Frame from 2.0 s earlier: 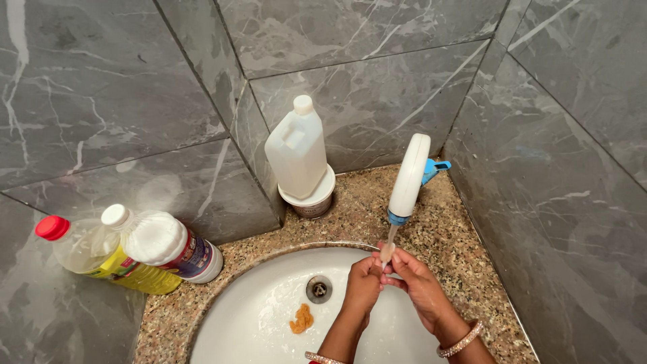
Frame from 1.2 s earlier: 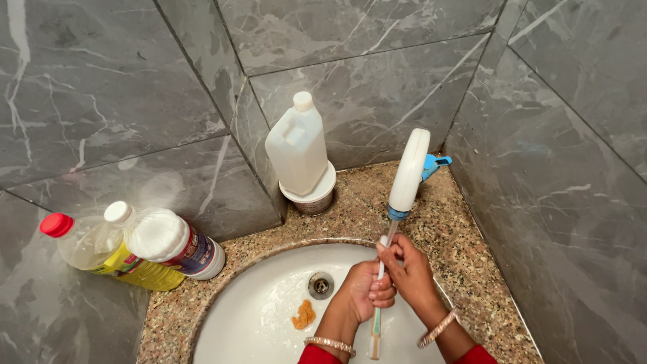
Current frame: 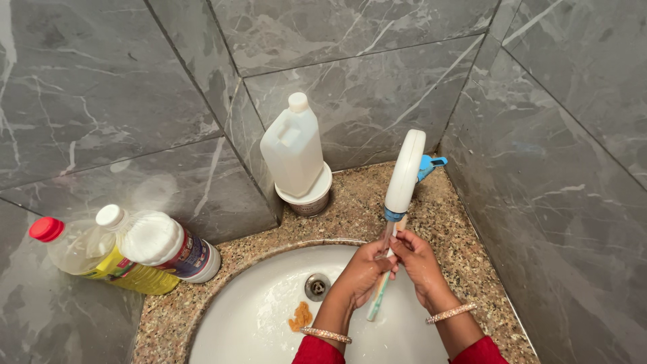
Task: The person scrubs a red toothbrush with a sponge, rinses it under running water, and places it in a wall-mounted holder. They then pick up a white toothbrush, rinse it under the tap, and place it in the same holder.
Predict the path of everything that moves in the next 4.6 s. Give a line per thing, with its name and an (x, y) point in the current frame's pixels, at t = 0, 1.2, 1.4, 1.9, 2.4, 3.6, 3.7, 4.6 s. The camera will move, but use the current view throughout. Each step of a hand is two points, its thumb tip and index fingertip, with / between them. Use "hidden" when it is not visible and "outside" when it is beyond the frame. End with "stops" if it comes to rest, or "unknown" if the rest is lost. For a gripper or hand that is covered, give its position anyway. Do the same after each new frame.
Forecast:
white toothbrush with orange bristles: (387, 268) (402, 241) (399, 252) (405, 235) (402, 230) (381, 281) (381, 272) (381, 292)
left hand: (396, 258)/(402, 249) (395, 245)/(389, 253) (396, 243)/(403, 261) (392, 242)/(394, 249) (374, 240)/(389, 244) (381, 282)/(388, 289) (378, 289)/(384, 302) (377, 315)/(377, 323)
right hand: (392, 239)/(384, 238) (412, 225)/(409, 232) (412, 223)/(408, 229) (429, 209)/(425, 215) (398, 226)/(396, 225) (381, 252)/(387, 233) (375, 254)/(383, 234) (388, 241)/(384, 247)

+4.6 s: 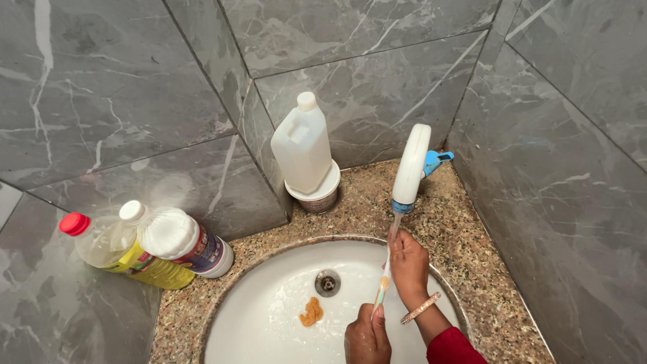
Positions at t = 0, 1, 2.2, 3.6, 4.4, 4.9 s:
white toothbrush with orange bristles: (383, 285) (383, 283) (383, 279) (389, 297) (392, 288) (392, 272)
left hand: (378, 307)/(378, 316) (387, 305)/(379, 309) (387, 278)/(383, 269) (386, 272)/(399, 287) (396, 272)/(396, 265) (393, 261)/(393, 266)
right hand: (392, 235)/(387, 241) (390, 230)/(375, 235) (387, 237)/(380, 237) (399, 229)/(388, 241) (388, 238)/(390, 232) (401, 227)/(386, 230)

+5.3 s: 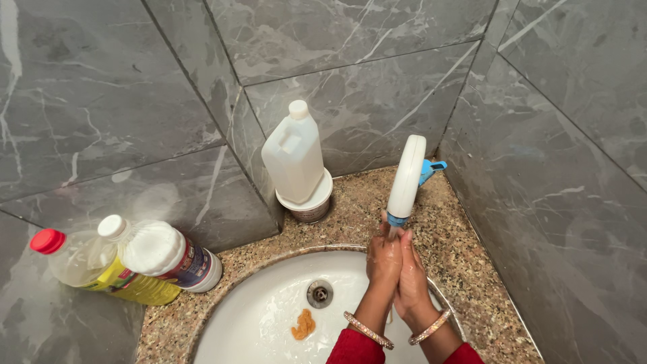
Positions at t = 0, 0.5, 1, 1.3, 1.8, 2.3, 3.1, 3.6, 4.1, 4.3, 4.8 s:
white toothbrush with orange bristles: (391, 265) (386, 258) (387, 254) (387, 246) (387, 237) (376, 233) (382, 269) (377, 283) (380, 279) (382, 277) (377, 281)
left hand: (396, 225)/(394, 241) (386, 230)/(391, 228) (386, 240)/(397, 229) (392, 232)/(397, 235) (394, 232)/(399, 229) (371, 212)/(382, 224) (379, 230)/(368, 202) (385, 264)/(390, 263) (384, 276)/(389, 265) (388, 273)/(392, 269) (380, 274)/(381, 257)
right hand: (406, 235)/(387, 226) (394, 249)/(379, 262) (395, 243)/(391, 271) (392, 251)/(377, 251) (399, 238)/(387, 260) (381, 260)/(375, 240) (372, 296)/(369, 296) (396, 261)/(394, 241) (376, 245)/(381, 250) (380, 234)/(378, 250) (373, 249)/(373, 249)

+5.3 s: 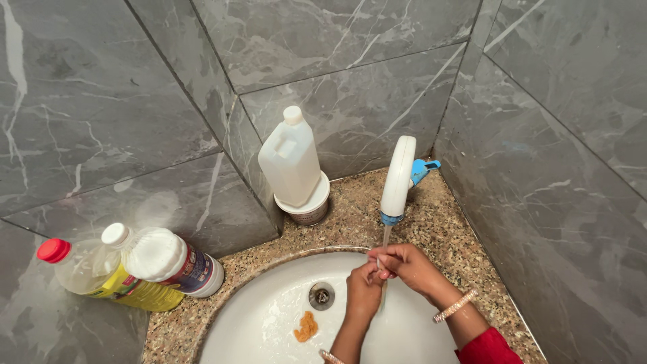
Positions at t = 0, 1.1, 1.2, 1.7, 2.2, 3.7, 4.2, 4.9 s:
white toothbrush with orange bristles: (379, 269) (387, 265) (389, 264) (390, 261) (374, 282) (322, 296) (341, 321) (291, 290)
blue tap handle: (424, 169) (424, 169) (424, 169) (424, 162) (409, 168) stops
left hand: (388, 271)/(389, 271) (396, 256)/(401, 245) (396, 251)/(401, 245) (390, 265)/(398, 258) (375, 269)/(381, 259) (328, 324)/(321, 305) (322, 346)/(326, 326) (298, 311)/(294, 295)
right hand: (381, 256)/(371, 257) (389, 251)/(381, 253) (407, 247)/(398, 245) (419, 155)/(439, 149) (419, 176)/(432, 158) (384, 238)/(352, 253) (373, 245)/(347, 261) (380, 245)/(352, 258)

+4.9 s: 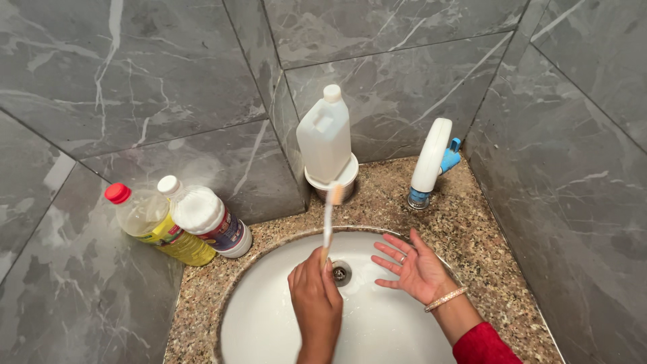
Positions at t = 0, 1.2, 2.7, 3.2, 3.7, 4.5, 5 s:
white toothbrush with orange bristles: (326, 251) (347, 263) (344, 278) (259, 193) hidden hidden hidden
left hand: (329, 269)/(327, 255) (342, 282)/(344, 273) (360, 309)/(354, 303) (276, 211)/(272, 207) unknown
right hand: (413, 228)/(384, 237) (415, 226)/(382, 236) (411, 295)/(407, 292) unknown

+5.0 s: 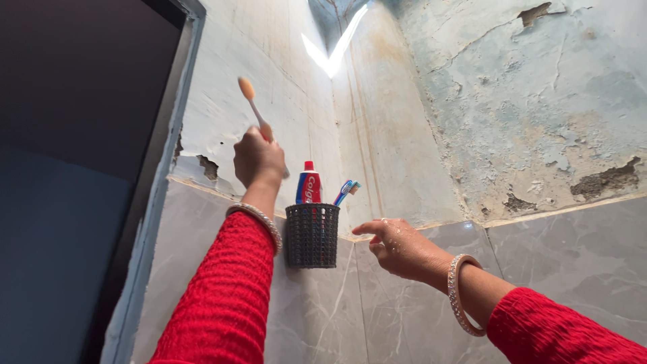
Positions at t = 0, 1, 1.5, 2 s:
white toothbrush with orange bristles: (265, 129) (332, 201) (340, 204) (340, 204)
left hand: (276, 142)/(270, 140) (305, 203)/(301, 206) (290, 188)/(293, 189) (285, 186)/(285, 187)
right hand: (373, 244)/(355, 232) (363, 247)/(351, 234) (378, 257)/(361, 242) (375, 269)/(359, 254)

